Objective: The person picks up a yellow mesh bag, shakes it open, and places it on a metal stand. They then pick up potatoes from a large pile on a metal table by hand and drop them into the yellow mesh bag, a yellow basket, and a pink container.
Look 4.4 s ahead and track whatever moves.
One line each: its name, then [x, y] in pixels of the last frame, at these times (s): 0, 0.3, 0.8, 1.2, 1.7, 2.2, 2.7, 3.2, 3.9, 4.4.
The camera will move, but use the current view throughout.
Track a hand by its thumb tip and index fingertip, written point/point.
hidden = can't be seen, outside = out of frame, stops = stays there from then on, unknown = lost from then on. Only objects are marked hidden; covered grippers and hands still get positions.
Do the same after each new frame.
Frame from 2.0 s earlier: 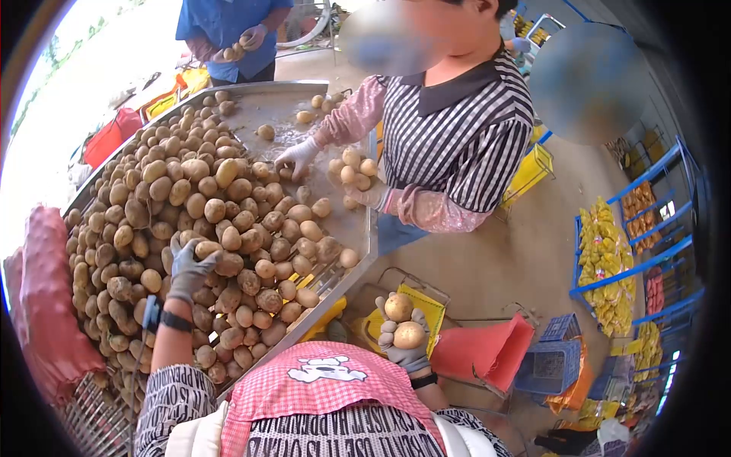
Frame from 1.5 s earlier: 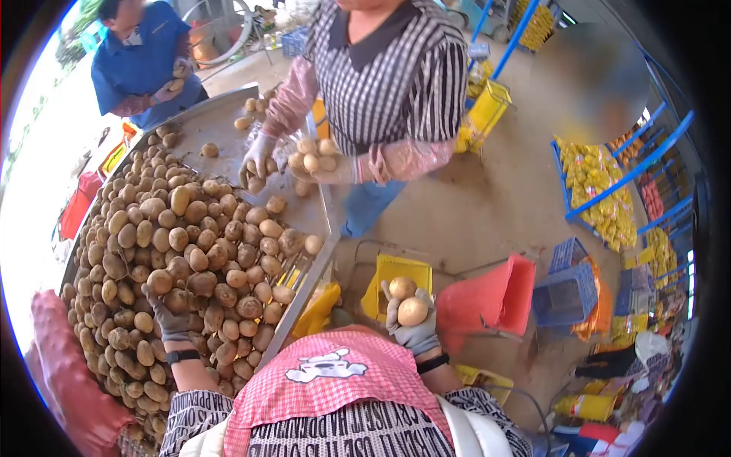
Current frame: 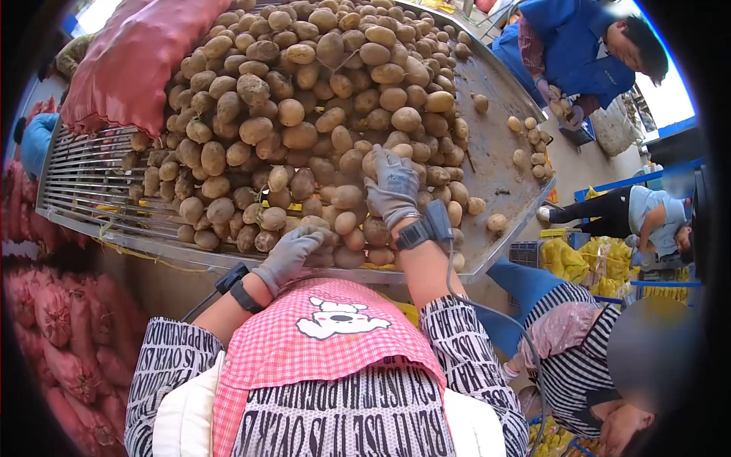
large oblong potato: [375, 165] [396, 171] [451, 222] [435, 253] [435, 259] [425, 255] [429, 267] [428, 292] [425, 299] [432, 302]
smooth tan potato: hidden hidden hidden hidden hidden hidden hidden hidden [397, 96] [442, 268]
oval tan potato: hidden hidden hidden hidden hidden [397, 106] [379, 132] hidden hidden hidden
left hand: [317, 239]/[327, 235] [333, 202]/[340, 199] [410, 181]/[434, 169] [409, 202]/[420, 194] [403, 102]/[409, 85] [391, 119]/[402, 101] [380, 127]/[391, 129] [348, 111]/[350, 102] [393, 112]/[398, 86] [423, 281]/[457, 256]
right hand: [367, 179]/[378, 149] [405, 171]/[403, 154] [479, 222]/[454, 203] [455, 236]/[445, 228] [453, 238]/[443, 233] [442, 235]/[432, 228] [447, 243]/[437, 240] [446, 272]/[437, 267] [445, 281]/[436, 274] [450, 277]/[453, 258]

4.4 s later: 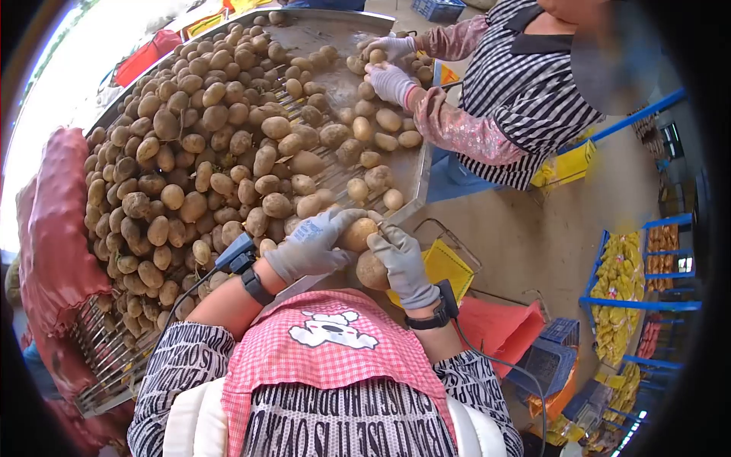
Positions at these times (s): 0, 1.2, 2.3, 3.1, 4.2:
large oblong potato: [372, 270] [428, 303] hidden hidden hidden
smooth tan potato: [359, 234] [420, 250] hidden hidden hidden
handful of brown potatoes: hidden hidden hidden [170, 231] [359, 234]
pair of oval potatoes: hidden hidden hidden [192, 222] [439, 292]
left hand: [352, 256]/[365, 213] [427, 262]/[417, 251] [214, 297]/[213, 284] [186, 240]/[162, 226] [326, 207]/[376, 206]
right hand: [369, 238]/[366, 215] [435, 285]/[430, 277] [207, 256]/[189, 221] [213, 246]/[178, 213] [454, 280]/[432, 271]

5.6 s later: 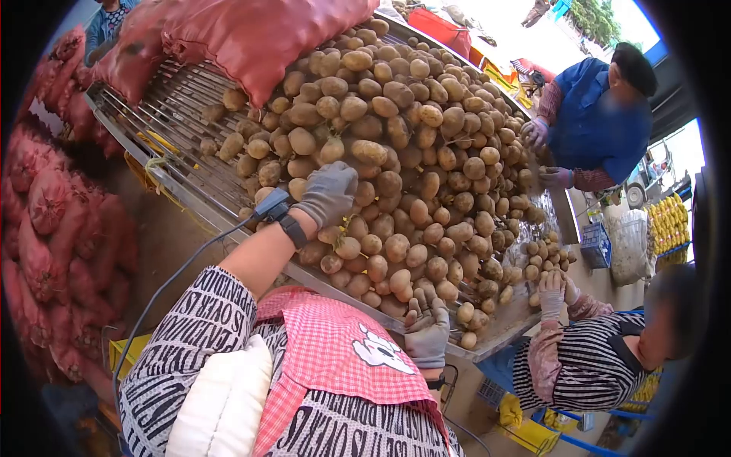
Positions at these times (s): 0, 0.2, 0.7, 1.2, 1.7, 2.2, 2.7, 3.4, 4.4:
potato with green sprout: [332, 150] [335, 142] [335, 201] [267, 230] [267, 234] [276, 245] [438, 303] [486, 378] [481, 361]
large rough muddy potato: [369, 152] [369, 152] [361, 175] [286, 190] [280, 196] [284, 208] [449, 276] [494, 356] [488, 343]
pair of brown potatoes: hidden hidden hidden hidden [366, 196] [386, 219] [459, 352] hidden hidden
left hand: [352, 192]/[351, 182] [354, 162]/[353, 135] [365, 188]/[372, 172] [259, 181]/[294, 181] [250, 193]/[282, 189] [262, 203]/[290, 200] [443, 258]/[455, 280] [499, 353]/[499, 349] [497, 328]/[494, 343]
right hand: [441, 302]/[430, 290] [447, 316]/[439, 305] [419, 231]/[415, 220] [400, 203]/[409, 172] [359, 213]/[365, 183] [409, 219]/[376, 203] [467, 368]/[463, 336] [477, 375]/[464, 360] [455, 368]/[446, 363]

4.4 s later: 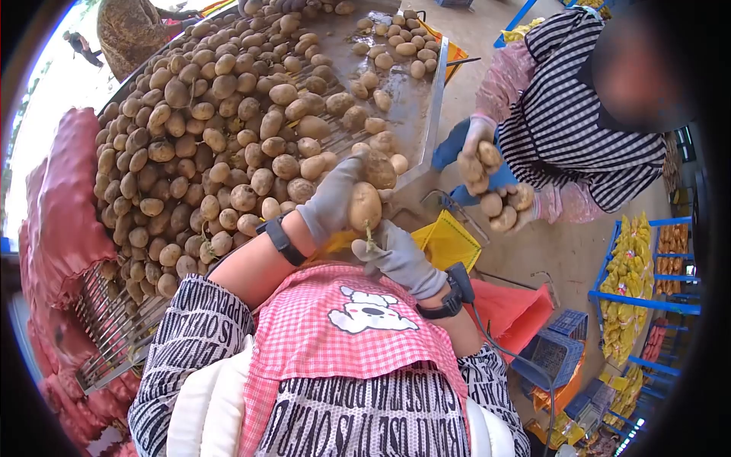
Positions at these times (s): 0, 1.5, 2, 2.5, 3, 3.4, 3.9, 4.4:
potato with green sprout: [364, 207] [431, 256] hidden hidden hidden hidden hidden hidden
large rough muddy potato: [377, 171] [444, 237] hidden hidden hidden hidden hidden hidden
small tan potato: hidden hidden hidden hidden [244, 175] [302, 140] [312, 221] [300, 240]
yellowish potato: hidden hidden hidden hidden hidden hidden [213, 213] [255, 224]
left hand: [361, 152]/[384, 164] [420, 271]/[456, 250] [321, 210]/[328, 205] [205, 264]/[205, 254] [168, 264]/[166, 254] [213, 261]/[199, 252] [231, 231]/[229, 211] [261, 231]/[247, 202]
right hand: [355, 240]/[356, 237] [460, 236]/[434, 213] [420, 213]/[406, 210] [231, 210]/[220, 191] [247, 189]/[245, 157] [309, 138]/[298, 129] [305, 190]/[289, 201] [286, 208]/[261, 220]

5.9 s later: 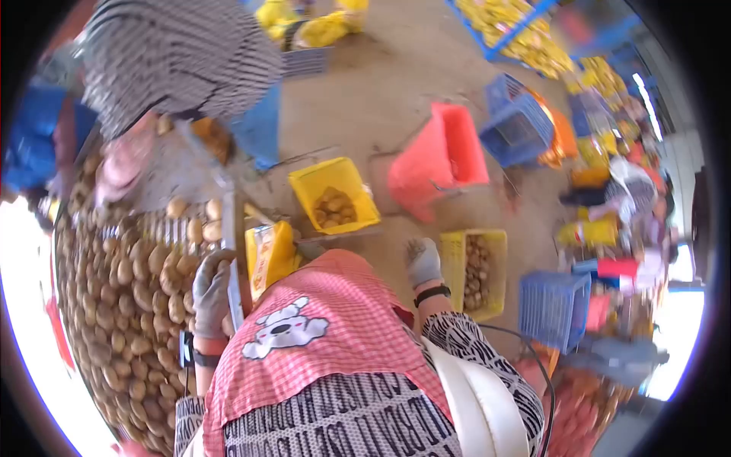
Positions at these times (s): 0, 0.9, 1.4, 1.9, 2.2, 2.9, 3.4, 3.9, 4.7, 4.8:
heap of potatoes: hidden [206, 363] [217, 372] [205, 370] [201, 366] [148, 305] [123, 235] [113, 202] [102, 231] hidden
left hand: [225, 264]/[231, 254] [239, 392]/[212, 407] [258, 387]/[222, 403] [251, 380]/[212, 385] [250, 373]/[212, 376] [177, 307]/[148, 313] [131, 233]/[121, 242] [125, 212]/[121, 216] [216, 345]/[188, 351] [223, 361]/[195, 372]
right hand: [428, 238]/[418, 237] [194, 333]/[167, 318] [224, 356]/[201, 357] [237, 355]/[212, 365] [229, 350]/[208, 358] [210, 307]/[178, 284] [153, 217]/[134, 191] [144, 191]/[134, 167] [225, 334]/[201, 333] [233, 336]/[217, 339]

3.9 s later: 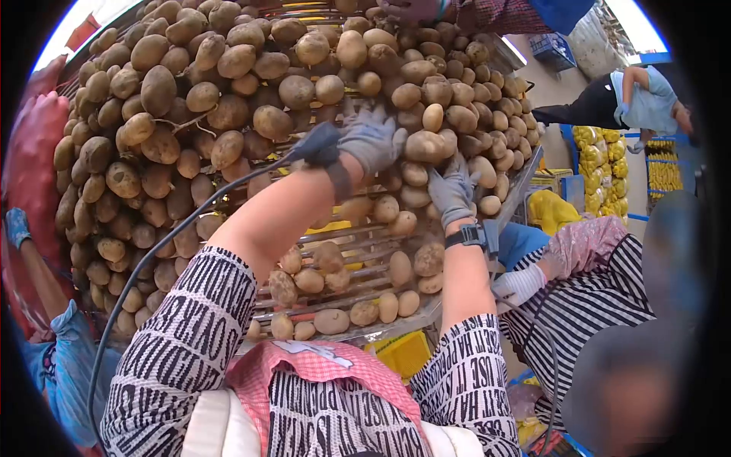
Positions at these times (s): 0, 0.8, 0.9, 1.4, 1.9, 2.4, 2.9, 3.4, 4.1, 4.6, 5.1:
heap of potatoes: [428, 131] [416, 156] hidden hidden hidden hidden hidden hidden hidden hidden hidden
pair of small pale potatoes: hidden hidden hidden hidden hidden [419, 314] [386, 297] [419, 367] [420, 363] [415, 357] [415, 295]
three small round potatoes: hidden hidden hidden hidden hidden hidden hidden hidden [436, 224] [415, 251] [286, 263]
left hand: [404, 140]/[390, 114] [254, 327]/[224, 284] [232, 329]/[197, 296] [228, 330]/[218, 310] [295, 350]/[302, 338] [296, 324]/[307, 317] [321, 296]/[327, 278] [397, 264]/[407, 245] [437, 237]/[443, 215] [394, 266]/[414, 257] [242, 257]/[299, 233]
right hand: [425, 165]/[453, 142] [280, 348]/[268, 319] [279, 351]/[263, 329] [389, 293]/[391, 279] [362, 275]/[370, 256] [415, 316]/[411, 303] [363, 313]/[368, 294] [439, 367]/[430, 337] [442, 359]/[425, 338] [436, 353]/[420, 330] [410, 301]/[413, 270]

